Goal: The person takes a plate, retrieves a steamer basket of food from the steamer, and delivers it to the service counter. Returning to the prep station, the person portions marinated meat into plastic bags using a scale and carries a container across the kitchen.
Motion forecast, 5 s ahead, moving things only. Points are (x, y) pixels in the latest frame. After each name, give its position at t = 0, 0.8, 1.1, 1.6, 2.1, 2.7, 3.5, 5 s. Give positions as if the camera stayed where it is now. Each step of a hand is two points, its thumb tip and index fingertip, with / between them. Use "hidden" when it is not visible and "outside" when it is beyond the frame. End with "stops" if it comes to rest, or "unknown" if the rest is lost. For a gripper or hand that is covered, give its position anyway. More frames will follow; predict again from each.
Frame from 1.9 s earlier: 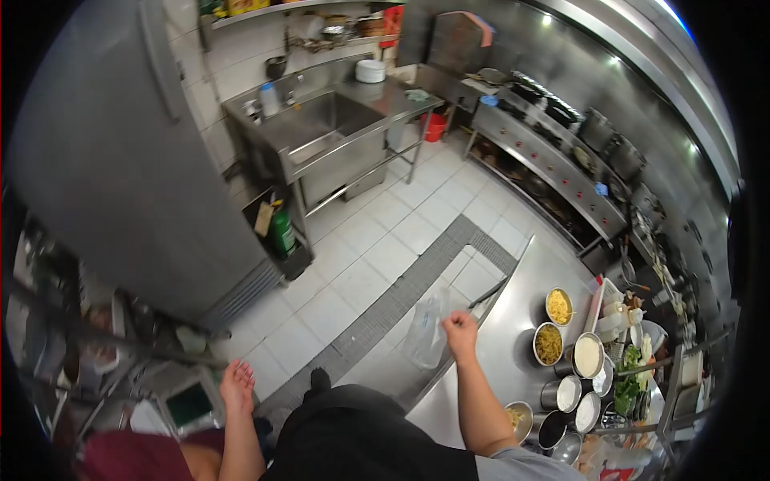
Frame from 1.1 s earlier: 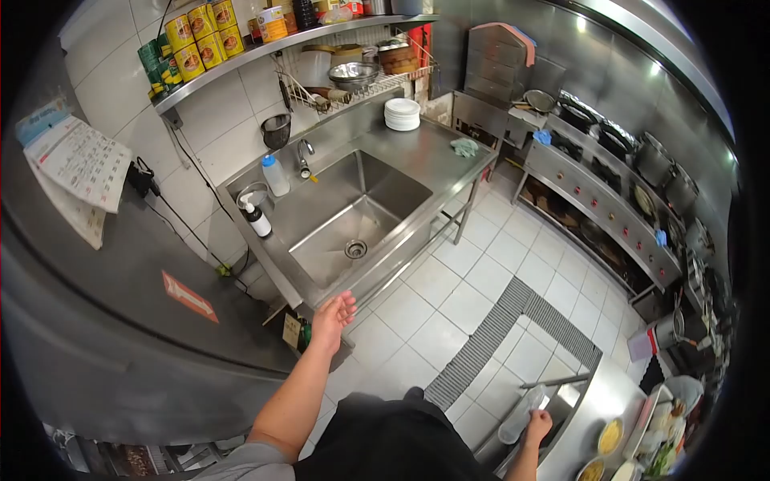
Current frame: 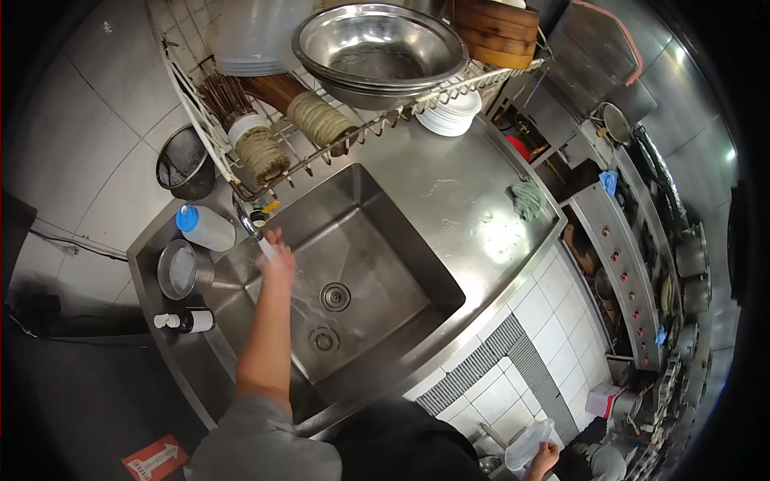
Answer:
clear plastic portion bag: (527, 445) (546, 435) (574, 406) (611, 357) (622, 314) (629, 272) (629, 276) hidden
round white plate: (450, 106) (450, 106) (450, 106) (447, 92) (442, 143) (493, 161) stops
bamboo steamer basket of dumplings: hidden hidden hidden hidden hidden hidden (592, 81) (549, 152)
left hand: (274, 234)/(275, 235) (343, 225)/(319, 205) (431, 186)/(407, 169) (442, 104)/(419, 101) (443, 160)/(429, 156) (546, 122)/(544, 115) (570, 60)/(569, 62) (546, 151)/(536, 153)
right hand: (544, 443)/(544, 445) (560, 433)/(561, 436) (587, 402)/(586, 406) (619, 353)/(618, 360) (620, 317)/(618, 325) (635, 270)/(636, 272) (634, 278)/(633, 288) (636, 225)/(631, 227)

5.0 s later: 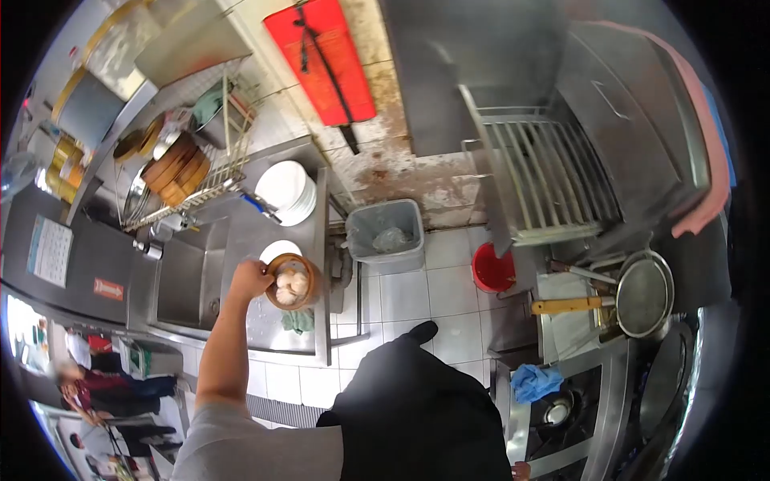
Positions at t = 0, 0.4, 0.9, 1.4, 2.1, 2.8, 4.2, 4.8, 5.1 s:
clear plastic portion bag: hidden hidden (512, 470) outside (534, 366) (463, 299) (136, 373) (113, 396) (107, 425)
round white plate: (282, 262) (282, 262) (282, 262) (282, 262) (282, 262) (275, 281) outside outside outside
bamboo steamer basket of dumplings: (290, 283) (273, 263) (270, 253) (270, 253) (270, 253) (269, 276) outside outside outside
steel steamer drawer: (491, 168) (491, 168) (488, 171) (566, 167) (576, 159) hidden hidden hidden hidden
left hand: (269, 277)/(265, 274) (257, 269)/(247, 270) (458, 153)/(467, 167) (558, 146)/(562, 159) (295, 287)/(284, 283) (264, 302)/(259, 302) outside outside outside
right hand: (518, 464)/(519, 460) (536, 443)/(538, 443) (518, 480)/outside outside (551, 369)/(550, 378) (484, 298)/(487, 292) (129, 366)/(128, 365) (109, 391)/(107, 390) (104, 423)/(103, 423)

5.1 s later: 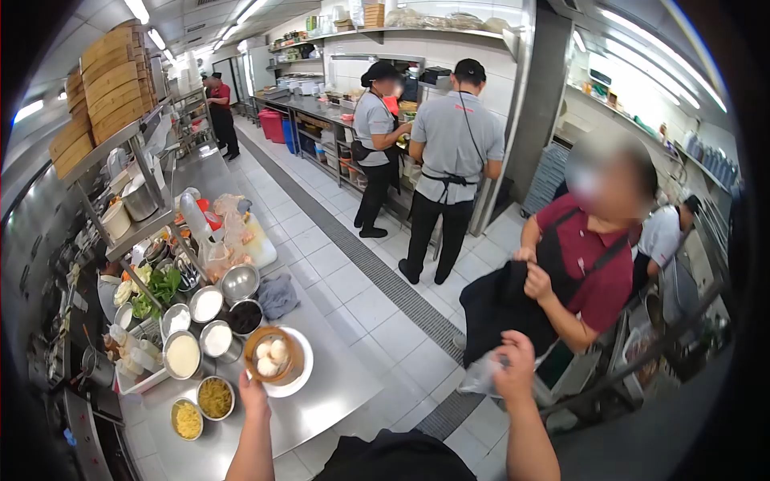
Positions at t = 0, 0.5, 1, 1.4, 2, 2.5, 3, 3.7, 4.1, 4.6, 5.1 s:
clear plastic portion bag: (482, 375) (398, 244) (421, 212) (400, 213) hidden hidden hidden (312, 211) (294, 226) (244, 216) (259, 235)
round white plate: (282, 361) (292, 325) (294, 263) (275, 237) (301, 138) (335, 126) (358, 121) hidden hidden hidden hidden
bamboo steamer basket of dumplings: (273, 356) (282, 320) (287, 258) (269, 232) (298, 135) (334, 123) (358, 119) hidden hidden hidden hidden
left hand: (257, 372)/(253, 364) (269, 344)/(265, 341) (280, 279)/(274, 278) (262, 248)/(257, 248) (288, 145)/(287, 145) (325, 130)/(325, 130) (350, 123)/(350, 125) (368, 164)/(370, 166) (372, 203)/(379, 208) (267, 210)/(257, 206) (276, 226)/(277, 227)
right hand: (495, 358)/(499, 354) (409, 231)/(411, 228) (419, 203)/(421, 202) (402, 207)/(404, 206) (438, 190)/(439, 192) (450, 170)/(453, 172) (367, 189)/(370, 192) (306, 212)/(303, 216) (281, 226)/(280, 230) (236, 212)/(235, 215) (220, 192)/(217, 194)

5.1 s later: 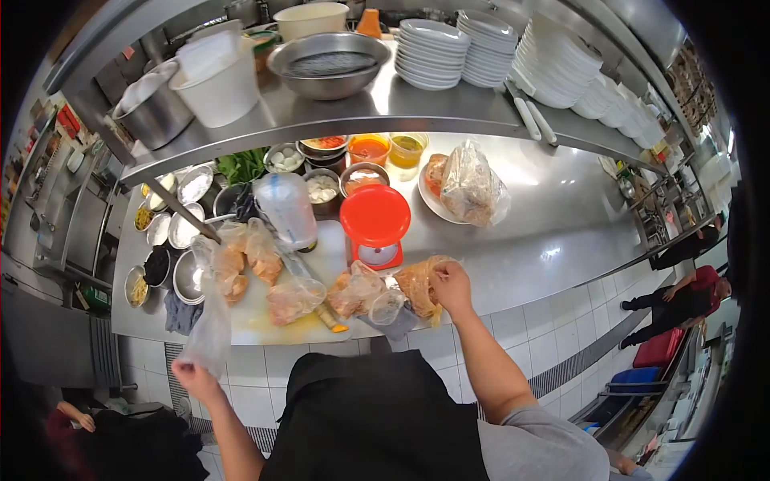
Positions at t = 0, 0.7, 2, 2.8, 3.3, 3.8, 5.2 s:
clear plastic portion bag: (208, 327) (272, 316) (381, 270) (433, 235) (386, 199) (373, 203) (434, 223)
bag of yellow marinated meat: (422, 285) (422, 289) (471, 258) (470, 263) (437, 275) (437, 274) (433, 282)
left hand: (193, 356)/(187, 355) (271, 320)/(264, 304) (433, 275)/(430, 238) (440, 226)/(445, 191) (396, 190)/(395, 160) (390, 195)/(344, 162) (342, 305)/(330, 286)
right hand: (431, 277)/(437, 267) (434, 294)/(428, 286) (481, 247)/(480, 234) (496, 232)/(491, 223) (451, 282)/(449, 278) (448, 282)/(447, 277) (425, 305)/(420, 300)

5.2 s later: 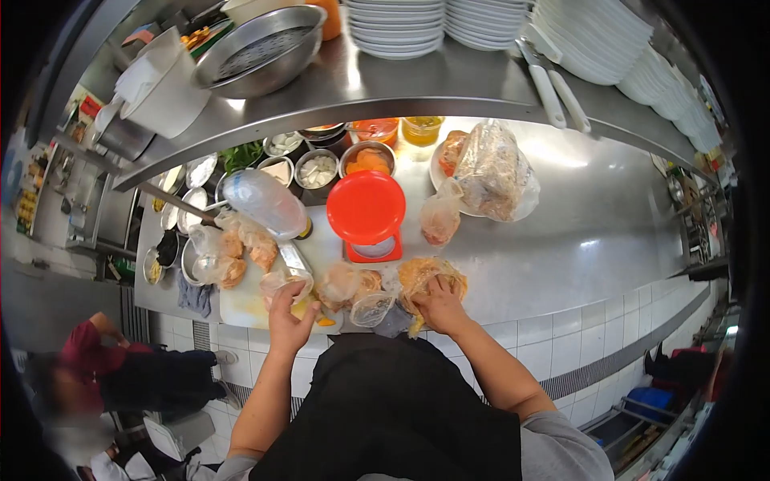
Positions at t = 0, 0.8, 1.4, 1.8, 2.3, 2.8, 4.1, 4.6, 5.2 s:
small clear bag of meat: (369, 295) (366, 293) (371, 197) (367, 195) (366, 197) (369, 198) (464, 228) stops
small clear bag of meat: (338, 286) (338, 286) (338, 286) (338, 286) (338, 286) (338, 286) (345, 225) (369, 210) (360, 205)
left hand: (317, 306)/(305, 286) (357, 302)/(371, 281) (350, 173)/(353, 164) (360, 181)/(359, 170) (370, 195)/(359, 175) (380, 205)/(371, 180) (324, 181)/(326, 179) (361, 190)/(354, 185) (338, 204)/(339, 188)
right hand: (419, 308)/(415, 302) (441, 298)/(441, 287) (454, 297)/(451, 288) (454, 306)/(454, 291) (456, 304)/(454, 288) (453, 303)/(453, 289) (456, 294)/(453, 280) (462, 305)/(460, 298) (457, 294)/(456, 288)

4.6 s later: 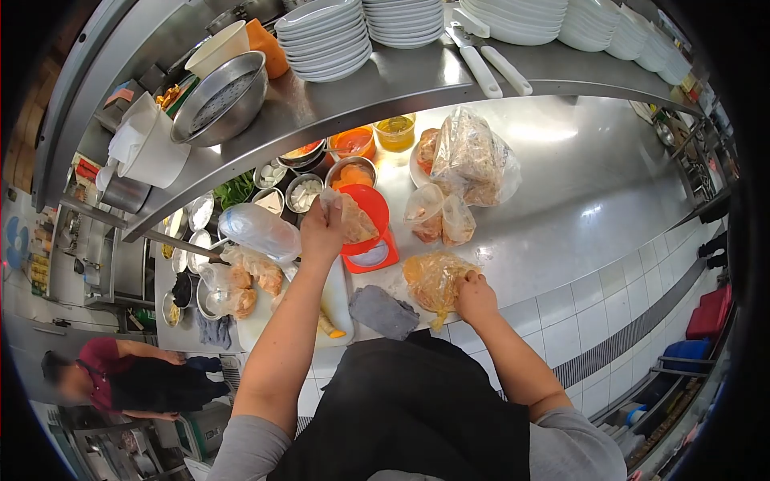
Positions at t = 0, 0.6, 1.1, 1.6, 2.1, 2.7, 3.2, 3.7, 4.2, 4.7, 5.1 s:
small clear bag of meat: (351, 220) (346, 218) (347, 221) (345, 220) (345, 220) (345, 220) (375, 282) (391, 299) stops
small clear bag of meat: (281, 304) (281, 304) (281, 304) (298, 304) (274, 328) (339, 304) (335, 304) (332, 305) (345, 216) (353, 223) (345, 226)
left hand: (338, 203)/(333, 200) (323, 220)/(322, 206) (319, 218)/(322, 210) (311, 311)/(294, 297) (265, 308)/(263, 309) (331, 254)/(312, 243) (350, 265)/(354, 269) (326, 305)/(327, 294) (329, 222)/(329, 208) (354, 239)/(341, 207) (329, 253)/(328, 219)
right hand: (463, 294)/(461, 288) (456, 285)/(454, 279) (426, 298)/(424, 292) (431, 295)/(428, 291) (428, 278)/(430, 273) (434, 282)/(438, 279) (433, 283)/(441, 281) (435, 282)/(440, 280) (437, 283)/(442, 280) (437, 285)/(442, 281) (439, 290)/(438, 284)

